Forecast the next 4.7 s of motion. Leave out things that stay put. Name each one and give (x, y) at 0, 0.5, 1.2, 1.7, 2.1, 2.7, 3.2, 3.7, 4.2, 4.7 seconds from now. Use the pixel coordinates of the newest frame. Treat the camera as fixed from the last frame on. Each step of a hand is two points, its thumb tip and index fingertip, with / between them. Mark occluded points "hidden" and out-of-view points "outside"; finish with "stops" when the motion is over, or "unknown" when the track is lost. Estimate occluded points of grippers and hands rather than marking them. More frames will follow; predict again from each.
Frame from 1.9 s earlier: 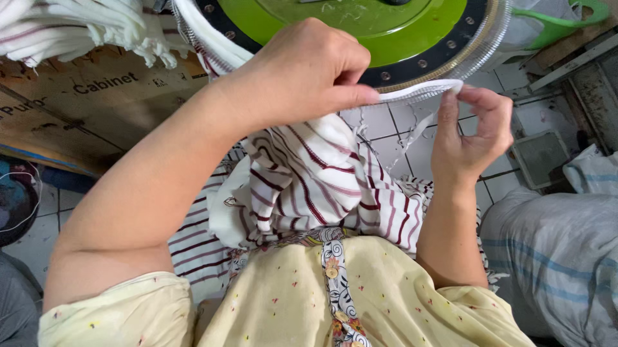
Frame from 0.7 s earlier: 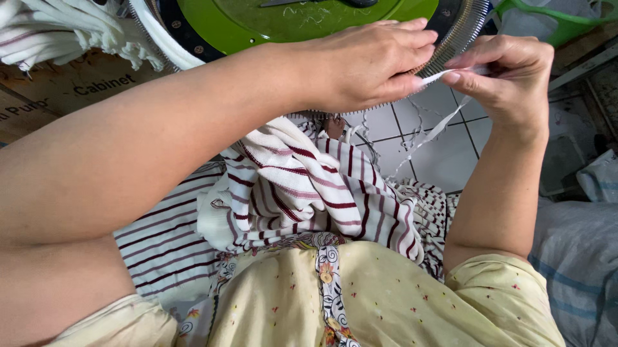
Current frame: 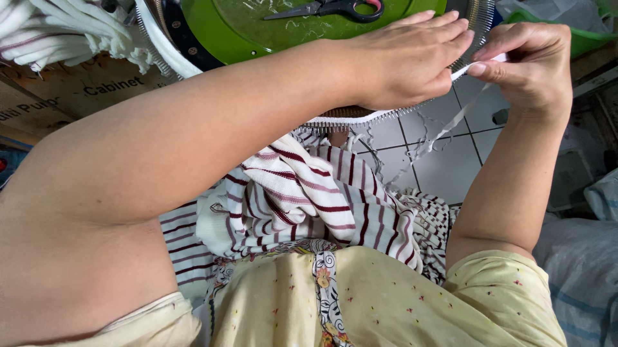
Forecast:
white knit garment piece with maroon stripes: (295, 183) (295, 183) (285, 202) (333, 191) (266, 152) (257, 187) (243, 194) (235, 182) (249, 162) (247, 167)
narrow white fabric tape: (461, 71) (418, 103) (421, 114) (420, 121) (355, 130) stops
round linking machine dial with needle ring: (314, 19) (314, 19) (314, 19) (325, 25) (289, 47) (289, 47) (289, 47) (289, 47) (289, 47) (270, 62)
left hand: (446, 75)/(463, 31) (467, 61)/(470, 8) (467, 68)/(490, 6) (468, 73)/(502, 33) (358, 212)/(374, 195) (200, 154)/(181, 127) (194, 150)/(170, 128) (205, 112)/(198, 107) (204, 97)/(185, 96) (187, 112)/(169, 103)
right hand: (470, 71)/(483, 57) (481, 53)/(491, 43) (273, 179)/(272, 158) (359, 189)/(357, 176) (392, 195)/(393, 185) (273, 169)/(245, 151) (221, 162)/(231, 156) (186, 115)/(176, 117) (222, 126)/(218, 131) (248, 142)/(251, 149)

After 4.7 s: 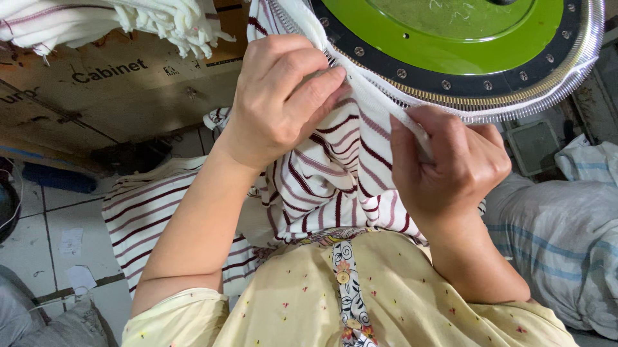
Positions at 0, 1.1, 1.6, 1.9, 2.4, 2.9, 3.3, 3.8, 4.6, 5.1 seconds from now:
white knit garment piece with maroon stripes: (343, 145) (342, 123) (338, 124) (353, 129) (410, 158) (316, 131) (322, 128) (324, 125) (337, 140) (401, 154)
round linking machine dial with needle ring: (444, 29) (458, 40) (459, 44) (459, 44) (443, 49) (428, 43) (435, 33) (441, 21) (450, 41) (450, 41)
left hand: (331, 83)/(338, 72) (508, 116)/(599, 47) (481, 100)/(561, 28) (490, 99)/(565, 29) (426, 144)/(413, 134) (385, 122)/(381, 120) (394, 128)/(391, 124) (371, 160)/(383, 142) (311, 148)/(301, 119) (395, 174)/(397, 164)
right hand: (399, 115)/(415, 122) (488, 123)/(491, 119) (485, 113)/(488, 112) (519, 110)/(539, 111) (451, 126)/(473, 99) (426, 100)/(469, 82) (382, 102)/(418, 84) (349, 64)/(380, 46) (309, 155)/(314, 118) (432, 179)/(468, 183)

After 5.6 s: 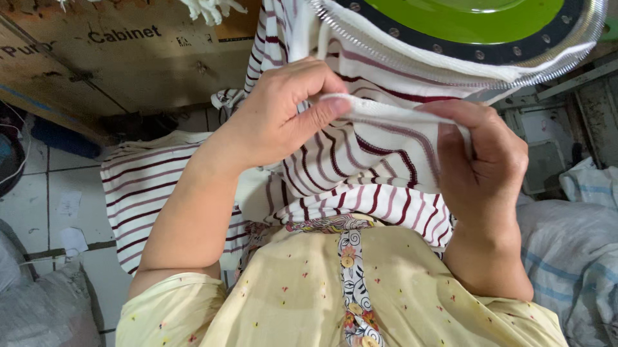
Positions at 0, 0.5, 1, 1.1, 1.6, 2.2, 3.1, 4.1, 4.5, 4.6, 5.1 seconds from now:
white knit garment piece with maroon stripes: (367, 140) (309, 134) (306, 134) (308, 135) (348, 116) (360, 118) (367, 128) (310, 93) (316, 92) (338, 107) (338, 107)
narrow white fabric tape: (555, 60) (555, 60) (555, 60) (555, 60) (555, 60) (555, 60) (555, 60) (555, 60) (555, 60) (555, 60) (569, 87)
round linking machine dial with needle ring: (459, 19) (459, 19) (459, 19) (459, 19) (459, 19) (459, 22) (450, 23) (471, 28) (471, 21) (482, 2) (482, 2)
left hand: (352, 109)/(339, 99) (316, 77)/(316, 58) (324, 48)/(321, 47) (327, 44)/(321, 42) (320, 40)/(328, 32) (340, 65)/(349, 51) (390, 97)/(402, 83) (436, 104)/(457, 80) (446, 17)/(426, 4) (462, 49)/(449, 21) (505, 86)/(508, 64)
right hand: (448, 129)/(435, 115) (319, 74)/(336, 74) (326, 44)/(338, 45) (330, 45)/(348, 51) (449, 136)/(457, 133) (440, 113)/(462, 114) (429, 103)/(455, 108) (376, 149)/(381, 145) (368, 100)/(385, 86) (366, 125)/(373, 99) (526, 97)/(535, 95)

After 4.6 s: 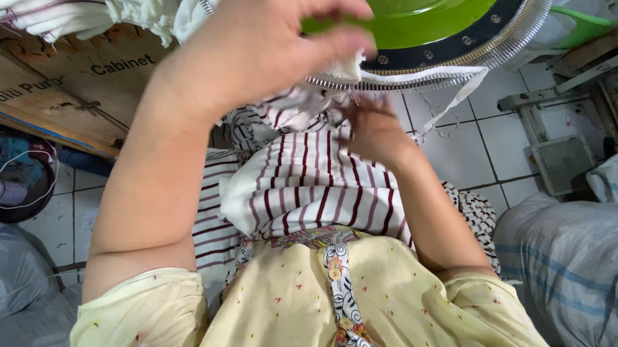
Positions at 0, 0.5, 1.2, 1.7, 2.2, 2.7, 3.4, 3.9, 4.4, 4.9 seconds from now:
narrow white fabric tape: (430, 73) (465, 74) (472, 72) (497, 63) (518, 47) (531, 26) (453, 67) (452, 66) (460, 68) (429, 82)
left hand: (358, 48)/(347, 24) (430, 80)/(432, 58) (455, 78)/(449, 58) (478, 70)/(477, 51) (500, 54)/(493, 35) (515, 30)/(497, 16) (550, 16)/(534, 5) unknown
right hand: (331, 131)/(337, 105) (465, 90)/(474, 87) (470, 76)/(486, 64) (498, 65)/(516, 57) (516, 46)/(533, 37) (530, 21)/(543, 6) (532, 3)/outside (527, 2)/outside (536, 19)/(541, 17) (415, 170)/(429, 165)

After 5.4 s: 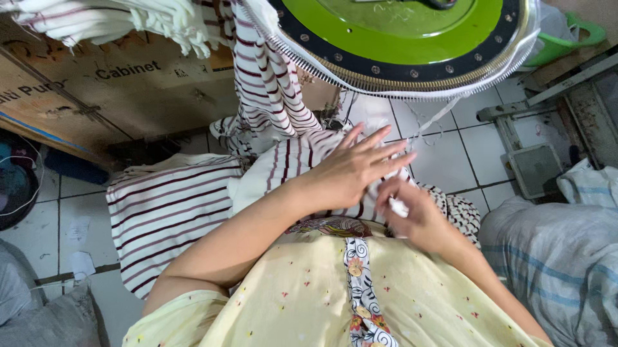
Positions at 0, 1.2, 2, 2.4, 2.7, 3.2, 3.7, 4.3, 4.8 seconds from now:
white knit garment piece with maroon stripes: (309, 169) (294, 167) (290, 159) (283, 147) (282, 138) (282, 130) (274, 135) (297, 152) (337, 158)
round linking machine dial with needle ring: (396, 24) (396, 24) (396, 24) (396, 24) (396, 24) (396, 24) (391, 25) (389, 25) (383, 23)
left hand: (363, 174)/(401, 159) (294, 137)/(299, 111) (299, 118)/(302, 122) (300, 88)/(301, 95) (288, 74)/(291, 69) (282, 59)/(270, 49) (281, 70)/(279, 57) (321, 94)/(317, 77) (354, 107)/(353, 90)
right hand: (385, 217)/(384, 209) (350, 121)/(339, 83) (381, 148)/(372, 132) (354, 122)/(368, 125) (360, 108)/(374, 117) (353, 105)/(366, 105) (355, 104)/(365, 102) (383, 113)/(396, 111) (413, 110)/(438, 117)

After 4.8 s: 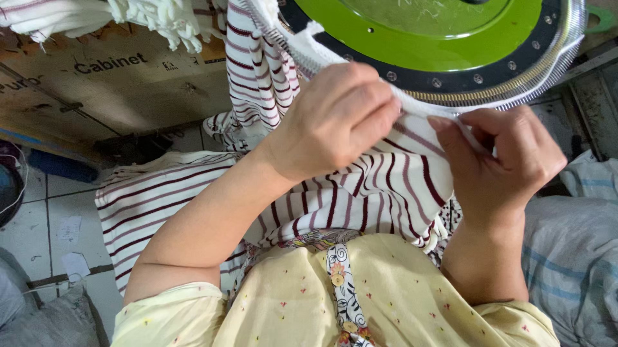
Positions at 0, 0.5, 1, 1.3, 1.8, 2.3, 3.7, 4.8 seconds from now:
white knit garment piece with maroon stripes: (372, 178) (396, 180) (407, 195) (410, 196) (380, 188) (356, 196) (316, 149) (346, 154)
round linking machine dial with needle ring: (415, 27) (420, 35) (424, 38) (428, 44) (428, 44) (429, 51) (427, 23) (427, 23)
left hand: (387, 121)/(390, 104) (419, 122)/(413, 107) (452, 116)/(457, 104) (444, 120)/(455, 102) (385, 117)/(383, 57) (292, 91)/(221, 29) (217, 69)/(217, 77) (313, 124)/(310, 119)
right hand: (443, 119)/(472, 128) (473, 117)/(482, 117) (470, 99)/(485, 106) (462, 123)/(475, 126) (447, 113)/(471, 122) (382, 132)/(377, 107) (289, 148)/(292, 90) (309, 200)/(315, 204)

